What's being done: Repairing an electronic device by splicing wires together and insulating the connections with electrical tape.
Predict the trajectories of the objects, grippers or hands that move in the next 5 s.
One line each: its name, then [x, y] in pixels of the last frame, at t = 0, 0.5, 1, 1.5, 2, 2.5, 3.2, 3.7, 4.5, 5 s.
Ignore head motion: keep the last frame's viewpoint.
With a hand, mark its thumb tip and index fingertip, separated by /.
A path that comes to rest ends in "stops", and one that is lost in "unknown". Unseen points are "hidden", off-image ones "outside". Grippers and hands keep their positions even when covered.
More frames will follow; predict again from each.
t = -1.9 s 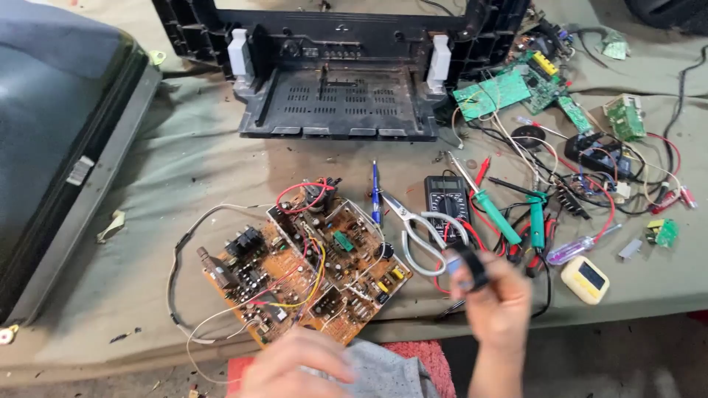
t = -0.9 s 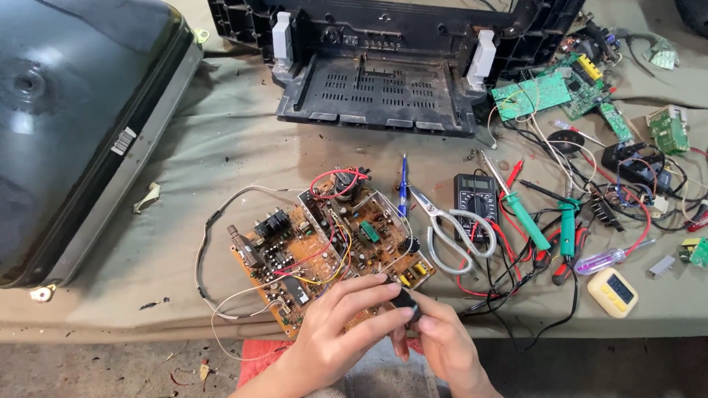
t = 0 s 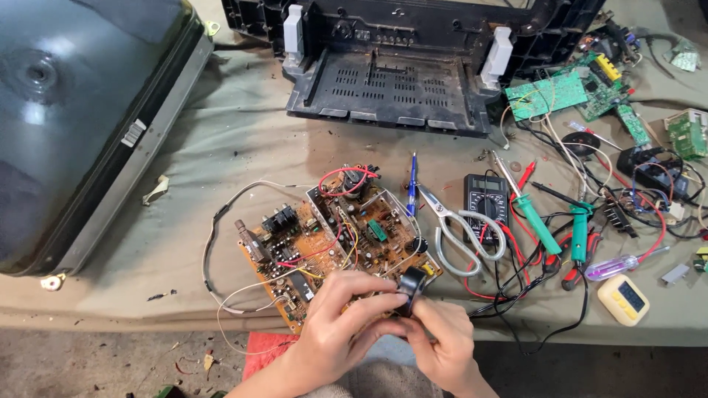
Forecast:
black electrical tape roll: [410, 290] [403, 290] [403, 292] [401, 299] [400, 293] [399, 303] [428, 309] [420, 298] [392, 287] [395, 281]
left hand: [406, 325]/[401, 297] [379, 306]/[384, 301] [391, 315]/[388, 305] [397, 322]/[393, 314] [389, 310]/[384, 301] [390, 332]/[385, 331] [403, 331]/[393, 320] [398, 330]/[394, 323] [384, 319]/[368, 317] [382, 315]/[369, 313]
right hand: [402, 321]/[402, 300] [400, 313]/[398, 298] [401, 321]/[398, 303] [398, 327]/[393, 311] [388, 328]/[388, 313] [383, 336]/[386, 322] [408, 308]/[411, 297] [460, 309]/[430, 315] [429, 292]/[397, 282] [475, 263]/[487, 245]

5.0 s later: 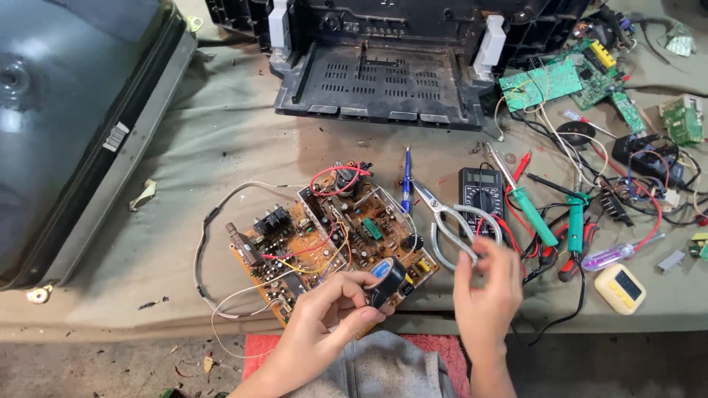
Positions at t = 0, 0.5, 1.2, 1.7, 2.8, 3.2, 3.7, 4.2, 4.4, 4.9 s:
black electrical tape roll: [385, 281] [388, 296] [380, 276] [379, 272] [382, 281] [399, 300] [399, 296] [464, 250] [495, 205] [485, 198]
gray-handled scissors: [451, 222] [453, 231] [443, 306] [426, 362] [464, 333] [456, 230] [441, 220] stops
cut piece of black tape: hidden hidden hidden hidden [374, 326] [391, 358] [396, 354] [380, 344] [375, 326] [394, 358]
left hand: [372, 316]/[359, 315] [369, 328]/[360, 323] [363, 315]/[349, 311] [356, 319]/[341, 318] [366, 322]/[349, 323] [379, 361]/[369, 355] [383, 356]/[370, 350] [372, 347]/[369, 326] [365, 331]/[354, 301] [382, 367]/[376, 348]
right hand: [465, 259]/[476, 240] [451, 257]/[472, 245] [492, 337]/[406, 330] [402, 339]/[396, 376] [509, 357]/[447, 380] [447, 252]/[468, 239] [434, 264]/[429, 239] [461, 269]/[471, 244] [479, 221]/[488, 205] [390, 376]/[389, 360]

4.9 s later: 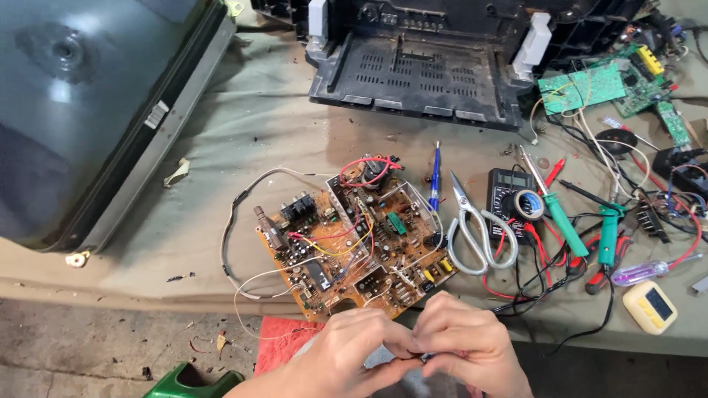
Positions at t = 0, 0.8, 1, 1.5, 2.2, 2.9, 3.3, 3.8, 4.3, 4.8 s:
cut piece of black tape: [424, 356] [420, 325] [413, 326] [423, 300] [406, 261] [405, 264] [408, 267] [398, 269] [396, 276] [393, 272]
spliced yellow and red wire: [354, 247] [354, 247] [359, 251] [377, 233] [402, 229] [403, 235] [403, 233] [401, 235] [414, 245] [417, 244]
left hand: [410, 364]/[407, 344] [285, 253]/[294, 231] [295, 282]/[321, 259] [362, 284]/[378, 254] [396, 280]/[409, 240] [393, 277]/[409, 240] [394, 281]/[410, 241] [385, 286]/[407, 239] [378, 284]/[384, 246] [374, 275]/[373, 237]
right hand: [419, 373]/[418, 357] [429, 322]/[423, 324] [422, 324]/[414, 326] [436, 295]/[421, 295] [419, 259]/[405, 253] [418, 266]/[399, 251] [425, 270]/[394, 249] [427, 270]/[388, 257] [408, 267]/[403, 264] [406, 267]/[403, 262]

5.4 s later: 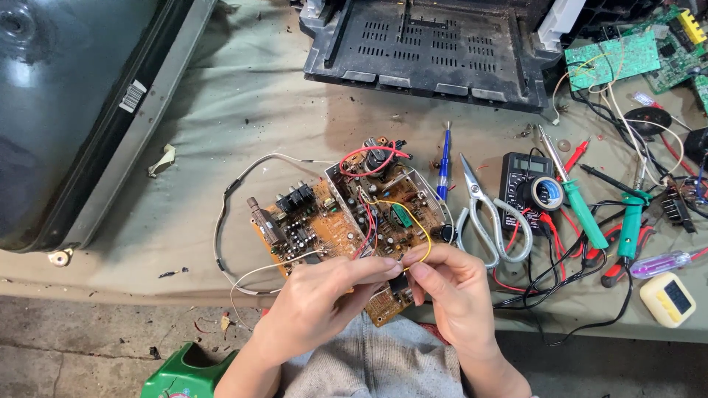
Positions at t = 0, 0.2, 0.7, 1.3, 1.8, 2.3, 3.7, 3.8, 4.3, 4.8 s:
cut piece of black tape: [398, 282] [394, 283] [389, 276] [388, 282] [393, 289] [396, 274] [392, 267] [391, 267] [394, 262] [397, 267]
left hand: [372, 287]/[387, 264] [369, 284]/[390, 264] [366, 288]/[381, 257] [378, 279]/[371, 244] [378, 292]/[364, 240] [388, 303]/[362, 226] [379, 290]/[360, 214] [374, 280]/[354, 218] [379, 284]/[382, 278] [377, 264]/[382, 272]
right hand: [418, 269]/[412, 262] [417, 267]/[411, 260] [421, 266]/[415, 256] [416, 270]/[410, 263] [413, 273]/[409, 263] [416, 278]/[420, 265] [408, 278]/[419, 265] stops

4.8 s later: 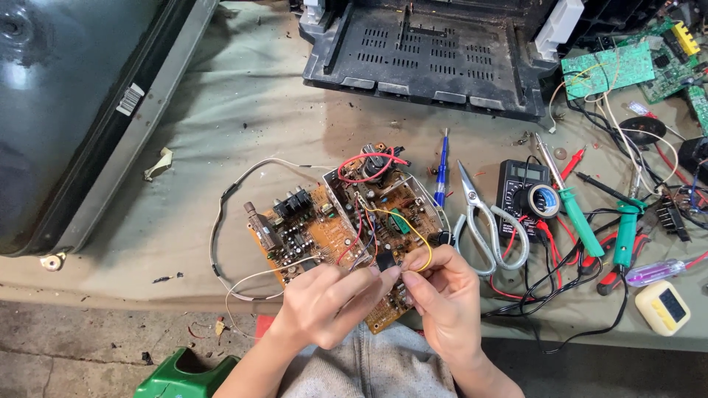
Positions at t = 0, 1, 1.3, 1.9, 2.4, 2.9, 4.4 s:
cut piece of black tape: [397, 271] [391, 275] [378, 264] [389, 284] [391, 304] [400, 303] [392, 276]
spliced yellow and red wire: [429, 251] [426, 253] [414, 241] [418, 251] [413, 264] [420, 264] [427, 258]
left hand: [378, 268]/[383, 276] [381, 281]/[386, 273] [372, 267]/[379, 263] [376, 293]/[387, 249] [369, 315]/[383, 258] [386, 318]/[397, 308] [392, 301]/[364, 246]
right hand: [407, 280]/[417, 268] [405, 277]/[414, 268] [394, 292]/[404, 231] [393, 298]/[401, 227] [404, 314]/[394, 237] [403, 316]/[397, 235] [410, 281]/[415, 273]

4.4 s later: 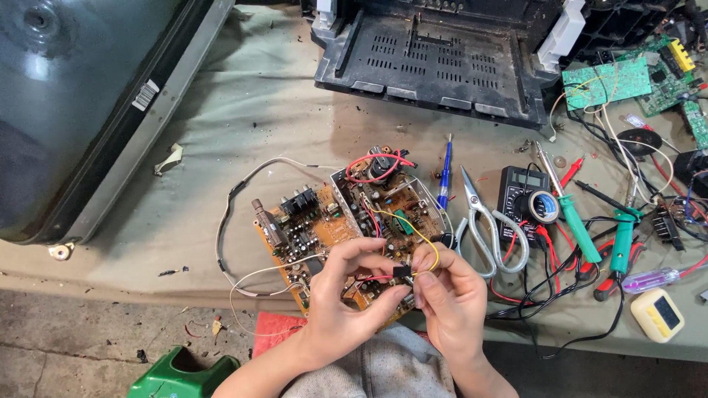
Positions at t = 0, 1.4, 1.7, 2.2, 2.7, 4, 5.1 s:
left hand: [401, 295]/[376, 240] [406, 282]/[410, 287] [396, 279]/[402, 278] [397, 270]/[401, 258] [391, 283]/[396, 282] [387, 276]/[392, 285] [387, 283]/[395, 270]
right hand: [418, 277]/[422, 270] [425, 273]/[439, 251] [421, 280]/[446, 241] [421, 275]/[461, 257] [411, 281]/[449, 263] [411, 276]/[451, 261] [417, 274]/[449, 253]

